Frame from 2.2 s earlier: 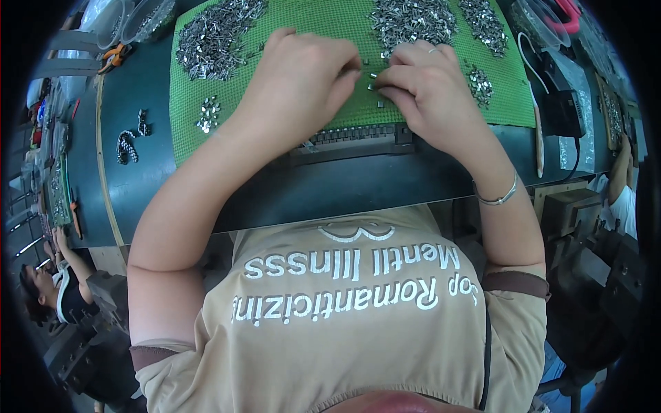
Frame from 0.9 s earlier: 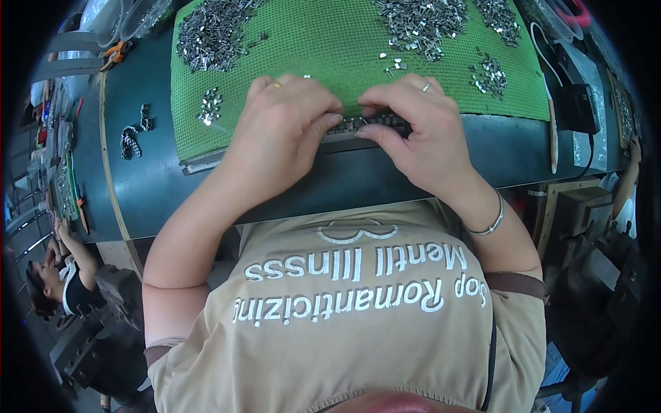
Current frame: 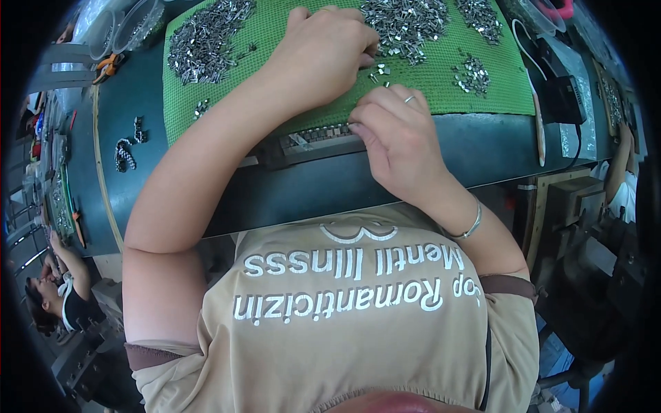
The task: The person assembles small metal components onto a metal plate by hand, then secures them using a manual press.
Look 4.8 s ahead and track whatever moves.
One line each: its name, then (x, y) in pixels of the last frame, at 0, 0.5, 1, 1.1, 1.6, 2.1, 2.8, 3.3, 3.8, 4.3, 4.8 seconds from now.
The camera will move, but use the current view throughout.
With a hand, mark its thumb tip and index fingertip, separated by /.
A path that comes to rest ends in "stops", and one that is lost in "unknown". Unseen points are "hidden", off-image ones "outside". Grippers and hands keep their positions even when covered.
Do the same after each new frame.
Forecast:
left hand: (361, 57)/(358, 51) (336, 126)/(340, 119) (340, 94)/(347, 76) (366, 71)/(374, 58) (344, 103)/(347, 90) (342, 118)/(350, 98) (329, 121)/(335, 96) (314, 142)/(322, 112) (371, 54)/(368, 45) (325, 88)/(324, 69) (310, 138)/(320, 103)
right hand: (355, 129)/(358, 125) (363, 128)/(364, 115) (406, 89)/(403, 78) (397, 79)/(397, 74) (389, 74)/(391, 77) (377, 120)/(378, 109) (383, 88)/(382, 85) (383, 114)/(387, 115) (387, 154)/(383, 120) (394, 50)/(387, 46) (394, 57)/(395, 51)

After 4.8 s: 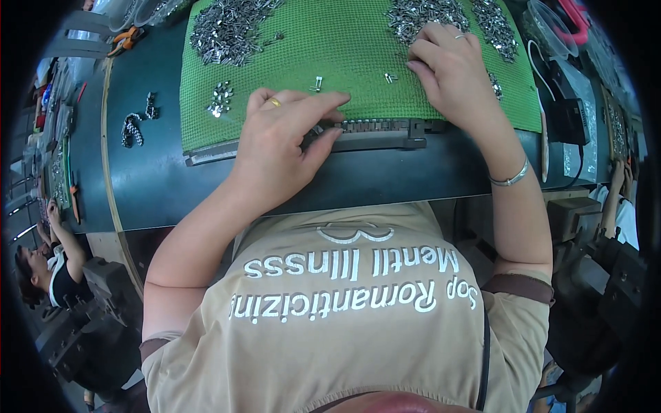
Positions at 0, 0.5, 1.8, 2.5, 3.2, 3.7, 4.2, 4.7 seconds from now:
long hinged metal jig plate: (346, 135) (346, 135) (346, 135) (346, 135) (346, 135) (321, 139) (378, 135) (366, 152)
left hand: (328, 131)/(343, 97) (323, 154)/(334, 128) (386, 14)/(388, 11) (363, 32)/(359, 29) (317, 145)/(332, 128) (226, 163)/(208, 139) (367, 198)/(365, 151) (367, 168)/(383, 134)
right hand: (415, 63)/(417, 57) (427, 87)/(418, 60) (439, 66)/(428, 53) (406, 32)/(400, 23) (389, 128)/(388, 107) (391, 122)/(389, 113) (446, 131)/(444, 118) (414, 99)/(414, 91)

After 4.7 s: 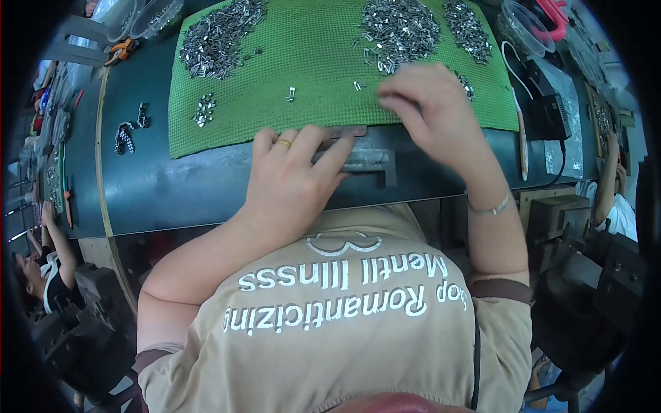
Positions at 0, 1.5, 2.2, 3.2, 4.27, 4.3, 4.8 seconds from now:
long hinged metal jig plate: (339, 158) (352, 143) stops
left hand: (340, 174)/(353, 139) (335, 131)/(336, 129) (347, 143)/(348, 138) (345, 44)/(344, 37) (343, 145)/(348, 136) (341, 145)/(347, 136) (343, 147)/(350, 141)
right hand: (383, 105)/(384, 98) (373, 144)/(376, 142) (376, 164)/(366, 142) (473, 80)/(474, 65) (431, 93)/(426, 82) (416, 110)/(411, 99) (388, 141)/(387, 133)

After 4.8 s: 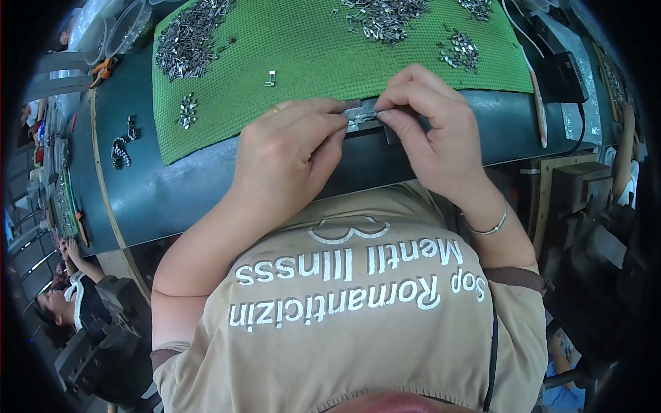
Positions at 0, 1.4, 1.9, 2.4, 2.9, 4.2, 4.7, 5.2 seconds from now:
left hand: (334, 127)/(340, 119) (305, 112)/(304, 106) (302, 92)/(301, 87) (332, 129)/(332, 121) (331, 128)/(333, 121) (285, 143)/(283, 134) (241, 81)/(241, 56) (236, 41)/(232, 38)
right hand: (384, 114)/(381, 105) (414, 87)/(414, 84) (373, 119)/(375, 111) (372, 123)/(372, 113) (375, 132)/(372, 119) (311, 75)/(318, 69) (313, 69)/(316, 65) (341, 116)/(342, 113)

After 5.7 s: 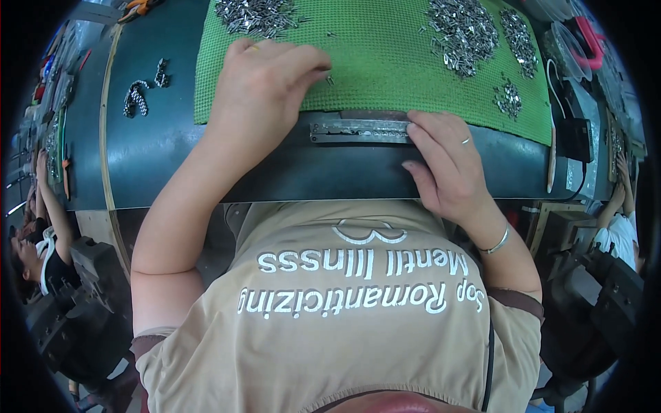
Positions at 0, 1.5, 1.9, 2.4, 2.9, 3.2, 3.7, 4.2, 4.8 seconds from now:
left hand: (313, 74)/(322, 65) (346, 137)/(352, 124) (346, 147)/(356, 129) (334, 35)/(320, 36) (336, 44)/(332, 31) (352, 103)/(354, 91) (357, 125)/(363, 118) (359, 133)/(360, 128) (353, 135)/(356, 125)
right hand: (410, 160)/(412, 137) (387, 80)/(393, 79) (394, 120)/(399, 119) (399, 136)/(397, 130) (398, 135)/(395, 114) outside outside (350, 19)/(338, 10) (365, 34)/(356, 13)

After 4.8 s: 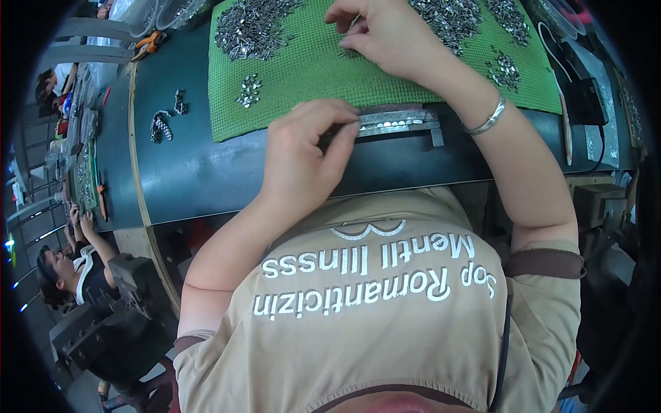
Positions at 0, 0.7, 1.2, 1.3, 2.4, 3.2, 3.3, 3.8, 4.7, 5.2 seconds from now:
long hinged metal jig plate: (376, 124) (376, 124) (376, 124) (376, 124) (376, 124) (376, 124) (371, 123) (581, 213) (604, 226) (606, 227)
left hand: (352, 133)/(352, 124) (348, 130)/(356, 122) (322, 46)/(337, 34) (332, 50)/(348, 39) (363, 129)/(364, 123) (301, 162)/(297, 126) (305, 156)/(302, 127) (549, 161)/(567, 144) (576, 251)/(605, 200) (591, 222)/(604, 211)
right hand: (346, 39)/(334, 21) (352, 61)/(357, 59) (357, 69)/(355, 70) (376, 63)/(375, 66) (388, 113)/(389, 110) (431, 163)/(426, 98) (444, 153)/(439, 102) (556, 266)/(582, 243) (543, 392)/outside unknown

